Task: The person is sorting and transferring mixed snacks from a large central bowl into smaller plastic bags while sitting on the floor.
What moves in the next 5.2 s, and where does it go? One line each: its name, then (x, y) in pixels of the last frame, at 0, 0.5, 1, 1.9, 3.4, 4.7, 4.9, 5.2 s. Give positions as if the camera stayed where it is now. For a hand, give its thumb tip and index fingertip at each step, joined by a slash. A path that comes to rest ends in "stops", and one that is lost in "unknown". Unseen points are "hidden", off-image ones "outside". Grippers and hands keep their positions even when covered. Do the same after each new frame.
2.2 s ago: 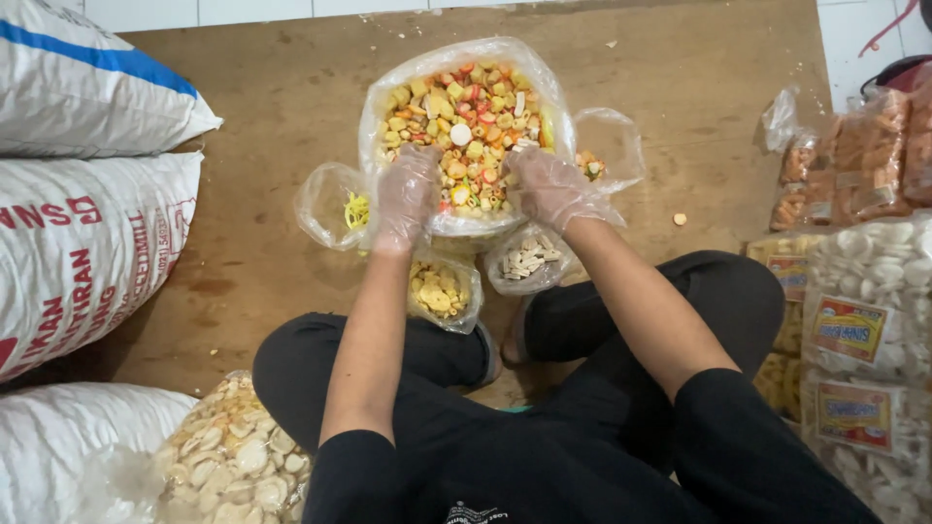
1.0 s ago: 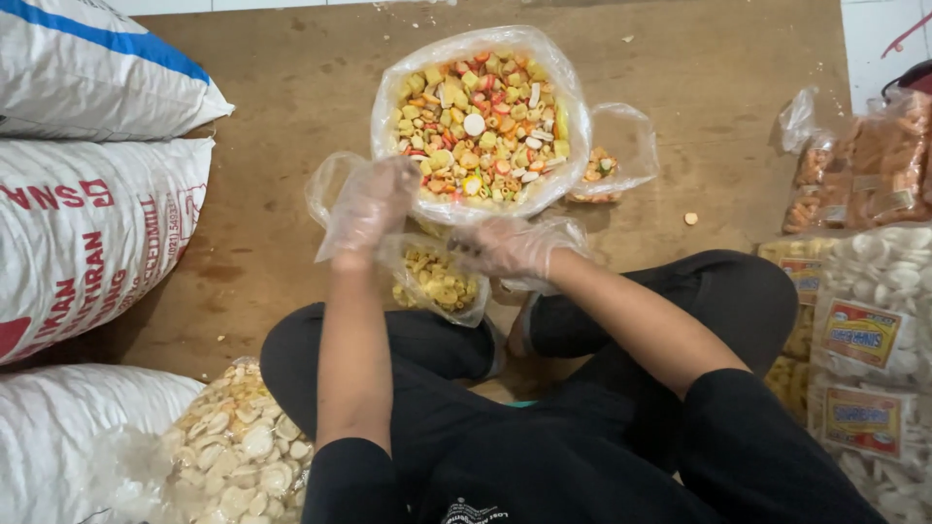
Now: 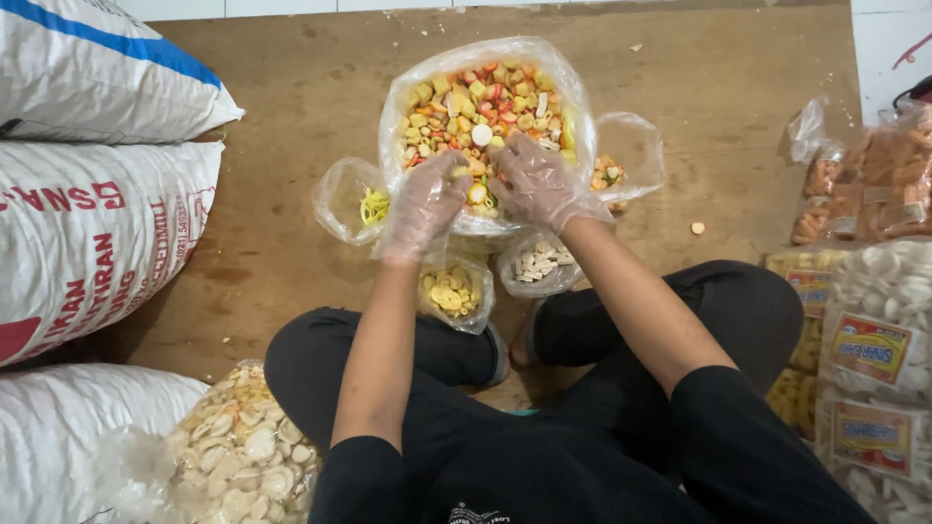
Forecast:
round white cracker: (481, 134) (481, 134) (481, 134) (481, 134) (481, 134) (477, 133) (484, 130) (500, 161)
small yellow snack piece: (497, 143) (477, 223) (459, 299) hidden hidden hidden hidden hidden
left hand: (468, 187)/(469, 173) (451, 252)/(447, 251) (449, 177)/(446, 179) (485, 165)/(472, 163) (586, 125)/(606, 106) (477, 179)/(457, 165) (451, 168)/(446, 158) (450, 176)/(443, 156)
right hand: (490, 181)/(503, 163) (464, 213)/(474, 216) (456, 316)/(453, 301) (506, 183)/(510, 176) (650, 128)/(638, 125) (482, 179)/(473, 147) (483, 172)/(484, 142) (510, 161)/(514, 173)

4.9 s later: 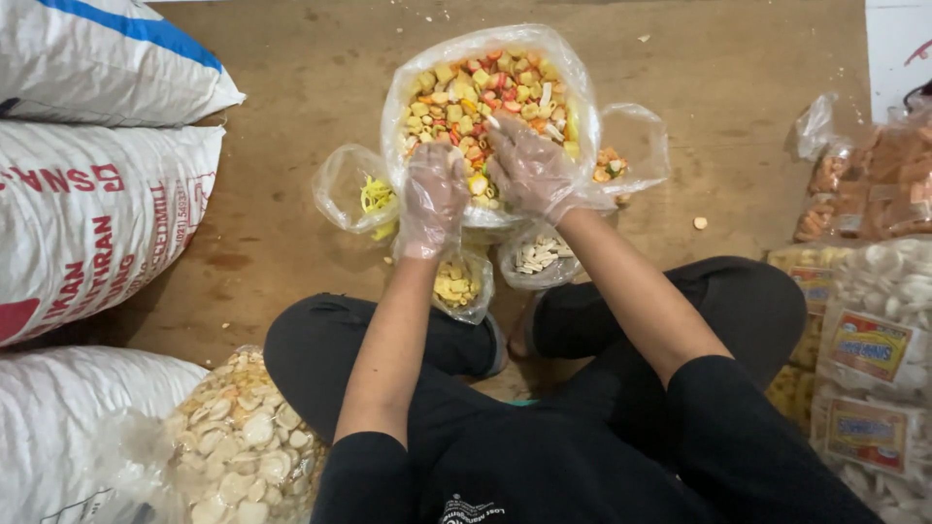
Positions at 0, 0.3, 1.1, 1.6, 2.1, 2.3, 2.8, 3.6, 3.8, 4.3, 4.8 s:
round white cracker: (492, 122) (510, 154) hidden hidden hidden hidden hidden hidden hidden hidden hidden
left hand: (457, 160)/(452, 150) (456, 168)/(449, 147) (460, 148)/(462, 146) (507, 211)/(509, 182) (555, 241)/(551, 235) (543, 215)/(541, 212) (520, 179)/(520, 179) (526, 211)/(537, 204) (496, 179)/(503, 177) (498, 174)/(493, 150) (504, 175)/(499, 166)
right hand: (490, 164)/(492, 134) (519, 153)/(523, 166) (508, 251)/(512, 238) (549, 163)/(540, 157) (560, 158)/(554, 150) (551, 171)/(546, 161) (546, 179)/(546, 182) (574, 214)/(568, 212) (559, 215)/(560, 210) (532, 175)/(534, 165) (531, 175)/(533, 149)

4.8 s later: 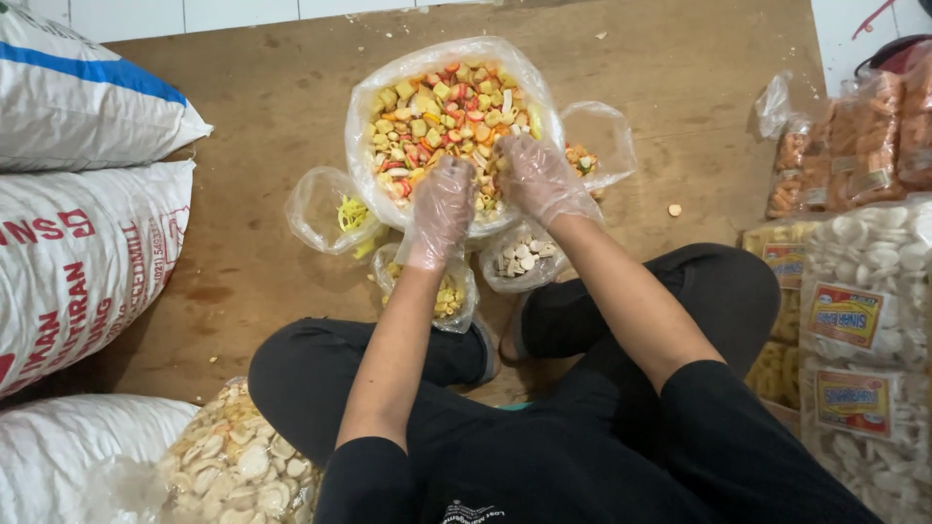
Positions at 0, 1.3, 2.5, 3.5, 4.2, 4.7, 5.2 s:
left hand: (475, 181)/(470, 173) (439, 193)/(438, 201) (432, 241)/(432, 237) (439, 180)/(435, 179) (447, 182)/(440, 179) (445, 184)/(445, 187) (436, 184)/(437, 182)
right hand: (501, 180)/(500, 153) (444, 280)/(438, 259) (459, 194)/(452, 183) (453, 235)/(449, 227) (480, 180)/(469, 170) (478, 177)/(477, 166) (474, 168)/(472, 154)

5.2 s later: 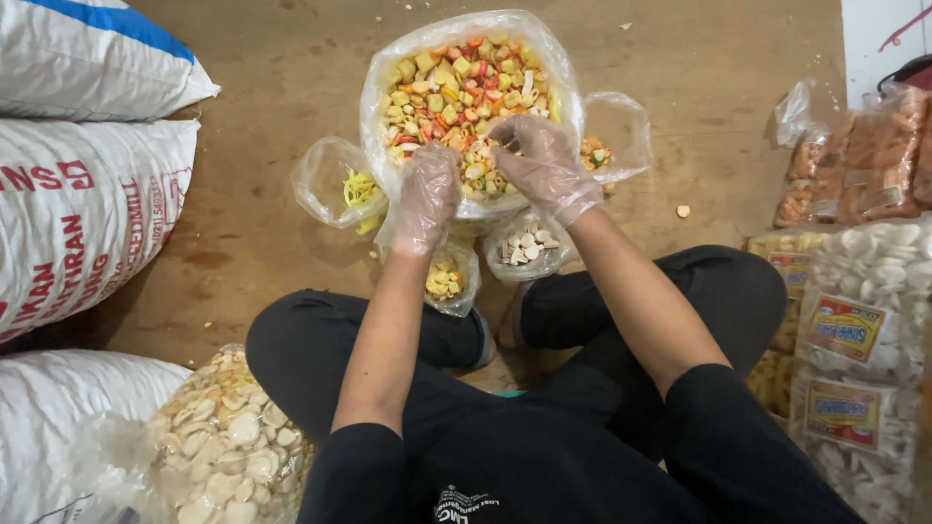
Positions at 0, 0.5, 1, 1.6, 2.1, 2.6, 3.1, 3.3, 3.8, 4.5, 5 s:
left hand: (451, 169)/(451, 167) (441, 205)/(438, 205) (432, 174)/(432, 174) (462, 167)/(450, 161) (455, 165)/(449, 163) (457, 164)/(457, 166) (448, 165)/(452, 163) (448, 161)/(452, 164) (447, 164)/(443, 166) (467, 175)/(459, 171) (451, 186)/(453, 185)
right hand: (494, 154)/(493, 140) (477, 214)/(471, 208) (445, 273)/(433, 262) (500, 182)/(505, 162) (507, 186)/(512, 174) (508, 184)/(512, 179) (503, 176)/(516, 170) (504, 178)/(518, 173) (502, 173)/(517, 172) (505, 166)/(511, 157) (483, 162)/(488, 155)

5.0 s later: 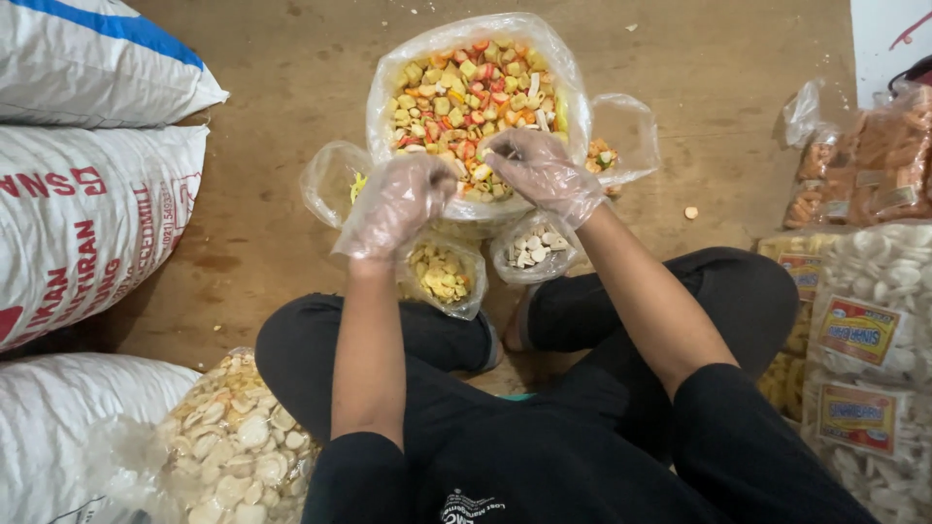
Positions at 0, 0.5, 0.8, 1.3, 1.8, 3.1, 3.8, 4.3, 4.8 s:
white cracker piece: hidden hidden hidden hidden hidden (499, 141) (549, 174) hidden hidden
left hand: (453, 184)/(455, 183) (401, 196)/(398, 202) (421, 168)/(423, 172) (420, 155)/(420, 151) (414, 157)/(418, 147) (462, 151)/(453, 149) (535, 205)/(514, 195) (491, 196)/(479, 187) (499, 191)/(491, 186)
right hand: (485, 161)/(490, 154) (445, 270)/(456, 262) (450, 239)/(461, 235) (504, 140)/(502, 130) (489, 158)/(484, 154) (502, 156)/(516, 154) (575, 187)/(570, 183) (563, 227)/(576, 218) (556, 194)/(588, 206)

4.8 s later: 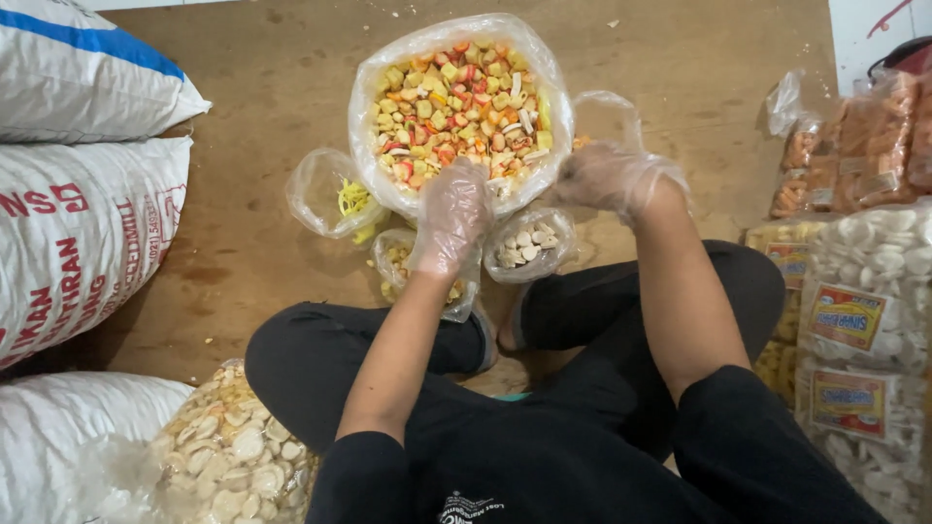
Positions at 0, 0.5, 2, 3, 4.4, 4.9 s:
left hand: (487, 191)/(478, 186) (518, 190)/(509, 192) (470, 169)/(456, 163) (471, 150)/(464, 134) (459, 154)/(454, 153) (449, 144)/(449, 150)
right hand: (542, 193)/(575, 204) (522, 201)/(521, 184) (511, 150)/(515, 143) (488, 139)/(497, 101) (491, 82)/(505, 84) (499, 129)/(497, 121)

